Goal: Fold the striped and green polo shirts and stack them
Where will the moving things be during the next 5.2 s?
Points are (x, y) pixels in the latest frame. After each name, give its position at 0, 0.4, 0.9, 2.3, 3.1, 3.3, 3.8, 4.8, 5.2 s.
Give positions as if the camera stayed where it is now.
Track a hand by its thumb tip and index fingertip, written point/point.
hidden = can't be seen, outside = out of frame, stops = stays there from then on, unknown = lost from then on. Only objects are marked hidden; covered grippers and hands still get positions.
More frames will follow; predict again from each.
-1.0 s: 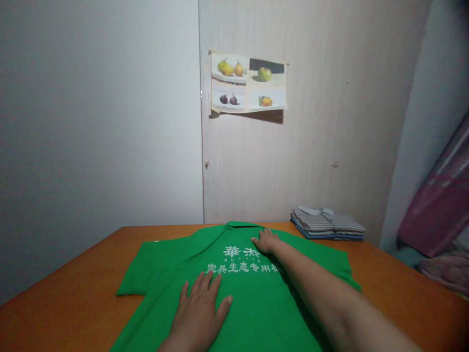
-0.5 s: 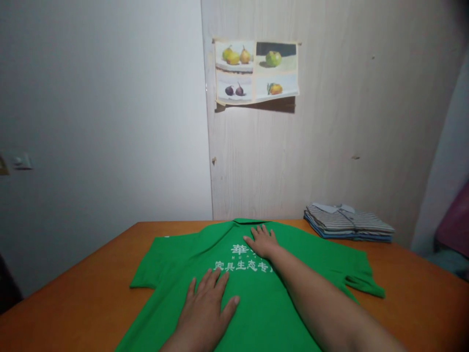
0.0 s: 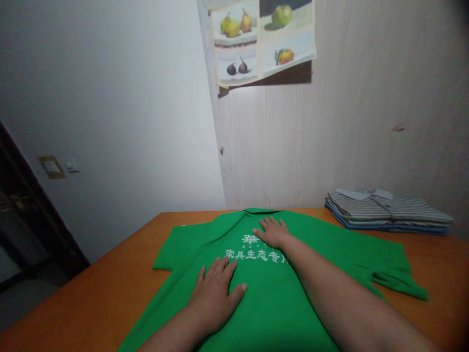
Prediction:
green polo shirt: (260, 280) (257, 271) (257, 266) (255, 269) (255, 268) (255, 268) (260, 267) (265, 269) (265, 269)
left hand: (245, 288)/(236, 264) (222, 221)/(222, 220) (217, 220)/(216, 220) (202, 228)/(192, 230) (248, 229)/(244, 221) (247, 227)/(241, 219) (244, 224)/(238, 221) (269, 240)/(268, 230) (274, 252)/(267, 229)

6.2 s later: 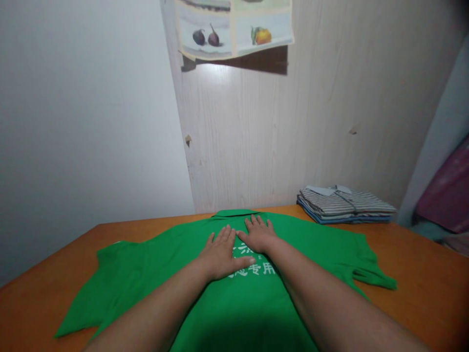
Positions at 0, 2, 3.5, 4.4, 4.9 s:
green polo shirt: (242, 288) (219, 320) outside hidden outside
left hand: (252, 261)/(237, 232) (115, 261)/(108, 268) unknown
right hand: (237, 232)/(247, 220) (248, 267)/(252, 245) (237, 280)/(236, 263) (232, 249)/(232, 243) (253, 265)/(248, 261)

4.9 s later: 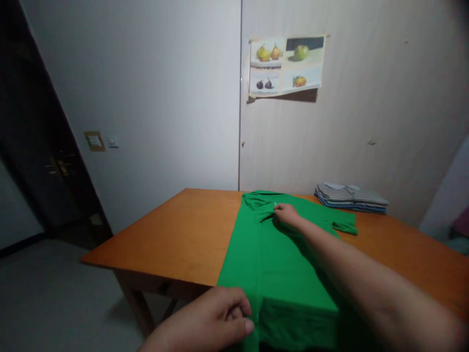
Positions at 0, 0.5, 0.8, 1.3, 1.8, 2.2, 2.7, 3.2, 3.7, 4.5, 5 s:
green polo shirt: (282, 262) (277, 245) (274, 236) (273, 231) (273, 230) (274, 231) (277, 235) (277, 232) (274, 235) (278, 230) (273, 226)
left hand: (250, 328)/(252, 325) (245, 215)/(246, 218) (249, 218)/(249, 217) (251, 217)/(250, 217) (251, 218)/(251, 217) (251, 218)/(252, 214) (251, 218)/(253, 214) (254, 218)/(253, 214) (258, 220)/(252, 213) (266, 218)/(262, 215) (253, 209)/(252, 210)
right hand: (276, 214)/(273, 213) (282, 203)/(282, 207) (275, 200)/(273, 201) (257, 203)/(259, 203) (261, 199)/(265, 200) (262, 192)/(264, 192) (276, 192)/(277, 195) (273, 213)/(284, 217) (278, 219)/(280, 222) (271, 198)/(273, 197) (260, 191)/(258, 190)

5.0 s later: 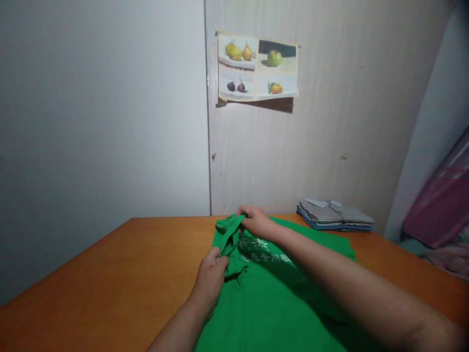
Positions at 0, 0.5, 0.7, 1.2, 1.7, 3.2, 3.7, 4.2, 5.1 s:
green polo shirt: (265, 286) (270, 288) (270, 288) (272, 295) (272, 289) (270, 282) (272, 284) (271, 285) (276, 289)
left hand: (233, 259)/(230, 259) (253, 281)/(253, 280) (247, 282)/(250, 279) (245, 287)/(247, 277) (244, 284)/(245, 279) (232, 278)/(235, 276) (232, 277)/(236, 275) (234, 278)/(236, 276) (238, 275)/(235, 275)
right hand: (240, 223)/(237, 223) (271, 218)/(273, 220) (273, 226)/(278, 230) (266, 278)/(272, 273) (269, 242)/(276, 247) (225, 223)/(223, 224) (226, 220)/(227, 221) (225, 222)/(223, 223) (236, 222)/(240, 225)

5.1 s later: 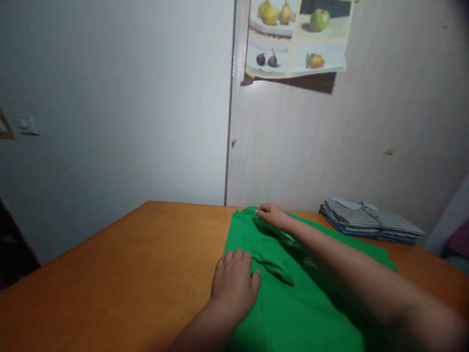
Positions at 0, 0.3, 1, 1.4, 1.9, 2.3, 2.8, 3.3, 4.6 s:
green polo shirt: (292, 288) (287, 297) (291, 290) (293, 287) (275, 284) (282, 311) (282, 311) (294, 327) (250, 311)
left hand: (255, 272)/(251, 270) (254, 269)/(250, 268) (266, 282)/(266, 265) (266, 282)/(265, 265) (265, 282)/(266, 265) (267, 281)/(265, 264) (275, 282)/(273, 267) (331, 292)/(335, 282) (244, 254)/(244, 253)
right hand: (254, 214)/(256, 217) (274, 267)/(273, 264) (371, 255)/(378, 256) (358, 218)/(357, 223) (258, 240)/(260, 234) (353, 251)/(352, 258) outside outside outside

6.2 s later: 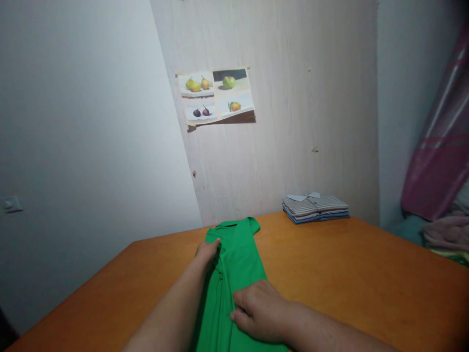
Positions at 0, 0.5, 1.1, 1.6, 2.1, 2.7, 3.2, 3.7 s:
green polo shirt: (231, 279) (233, 277) (226, 283) (232, 278) (233, 266) stops
right hand: (235, 319)/(243, 317) (235, 319)/(243, 316) (235, 319)/(242, 315) (236, 315)/(245, 312) (238, 304)/(243, 296) (234, 304)/(242, 298) (232, 305)/(243, 301) unknown

